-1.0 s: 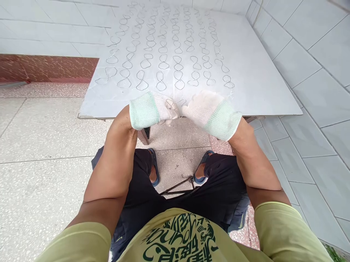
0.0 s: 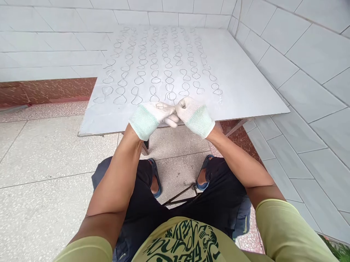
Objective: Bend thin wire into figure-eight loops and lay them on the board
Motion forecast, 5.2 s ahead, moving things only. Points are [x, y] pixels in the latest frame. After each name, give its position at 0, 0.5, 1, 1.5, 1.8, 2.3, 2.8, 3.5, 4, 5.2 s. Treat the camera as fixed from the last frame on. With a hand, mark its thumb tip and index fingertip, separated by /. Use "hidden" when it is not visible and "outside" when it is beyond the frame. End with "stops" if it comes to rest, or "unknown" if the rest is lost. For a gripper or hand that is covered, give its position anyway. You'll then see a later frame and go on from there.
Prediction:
thin metal wire piece: [171, 106] [168, 105] [172, 107] [171, 104] [173, 100] [171, 102] [178, 109] stops
right hand: [174, 104]/[180, 113] [173, 105]/[177, 113] [168, 108]/[174, 115] [172, 104]/[176, 111] [175, 100]/[179, 107] [172, 90]/[175, 102] [173, 98]/[176, 106] [171, 98]/[177, 105] [173, 97]/[177, 104] [175, 104]/[179, 111]

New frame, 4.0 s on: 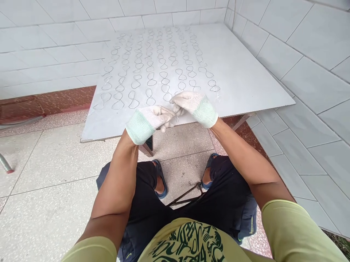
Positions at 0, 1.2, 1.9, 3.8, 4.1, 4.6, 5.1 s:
thin metal wire piece: [173, 109] [172, 108] [168, 106] [165, 105] [160, 106] [166, 106] [168, 104]
left hand: [174, 118]/[171, 120] [176, 112]/[171, 124] [172, 110]/[167, 124] [175, 109]/[167, 119] [174, 108]/[168, 112] [170, 106]/[169, 114] [168, 100]/[165, 105]
right hand: [167, 98]/[172, 105] [170, 105]/[174, 112] [169, 108]/[169, 110] [170, 106]/[176, 116] [175, 100]/[173, 105] [172, 102]/[178, 112] [171, 104]/[175, 113]

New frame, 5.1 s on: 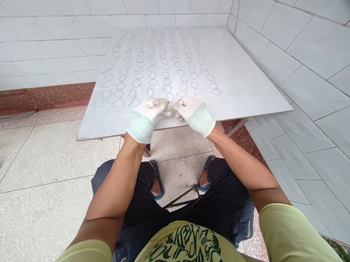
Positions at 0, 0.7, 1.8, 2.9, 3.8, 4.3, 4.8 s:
thin metal wire piece: [170, 104] [170, 108] [171, 116] [180, 114] [170, 111] [172, 105] [174, 105]
left hand: [170, 100]/[167, 105] [168, 112]/[167, 114] [168, 107]/[161, 121] [177, 107]/[174, 112] [169, 102]/[168, 112] [177, 106]/[169, 116] [176, 101]/[172, 110]
right hand: [172, 104]/[177, 114] [166, 109]/[173, 118] [171, 115]/[179, 121] [172, 107]/[186, 114] [166, 108]/[175, 114] [170, 103]/[177, 113] [176, 104]/[181, 112]

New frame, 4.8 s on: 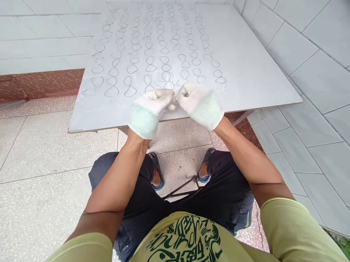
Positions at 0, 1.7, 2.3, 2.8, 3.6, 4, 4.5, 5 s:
thin metal wire piece: [174, 95] [169, 96] [170, 95] [170, 96] [166, 95] [170, 97] stops
right hand: [176, 93]/[182, 103] [164, 82]/[175, 105] [178, 96]/[176, 103] [169, 99]/[171, 111] [170, 100]/[171, 112] [179, 97]/[176, 102] [180, 99]/[179, 104] [168, 109]/[180, 112]

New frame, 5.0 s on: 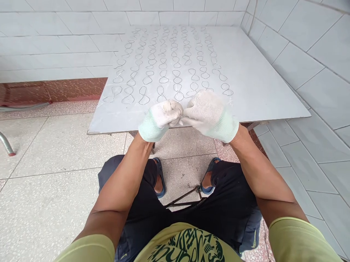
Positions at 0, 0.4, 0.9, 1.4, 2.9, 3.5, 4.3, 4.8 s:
thin metal wire piece: [183, 106] [183, 107] [184, 103] [185, 105] [186, 104] [185, 100] [185, 100] [188, 101]
left hand: [189, 113]/[174, 121] [186, 110]/[176, 119] [185, 102]/[171, 116] [185, 114]/[176, 122] unknown
right hand: [178, 117]/[188, 120] [181, 116]/[190, 122] [184, 110]/[189, 119] [187, 119]/[190, 129] [182, 113]/[191, 124] [185, 107]/[193, 118] [184, 105]/[190, 117] [189, 90]/[202, 104]

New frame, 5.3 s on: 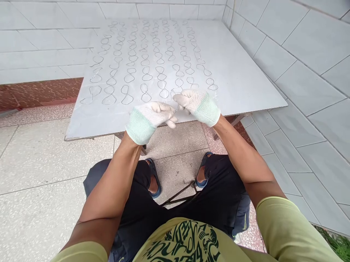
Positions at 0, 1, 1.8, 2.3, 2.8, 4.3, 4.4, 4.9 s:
thin metal wire piece: [172, 99] [171, 101] [167, 105] [171, 112] [174, 112] [164, 104] [163, 104] [160, 107]

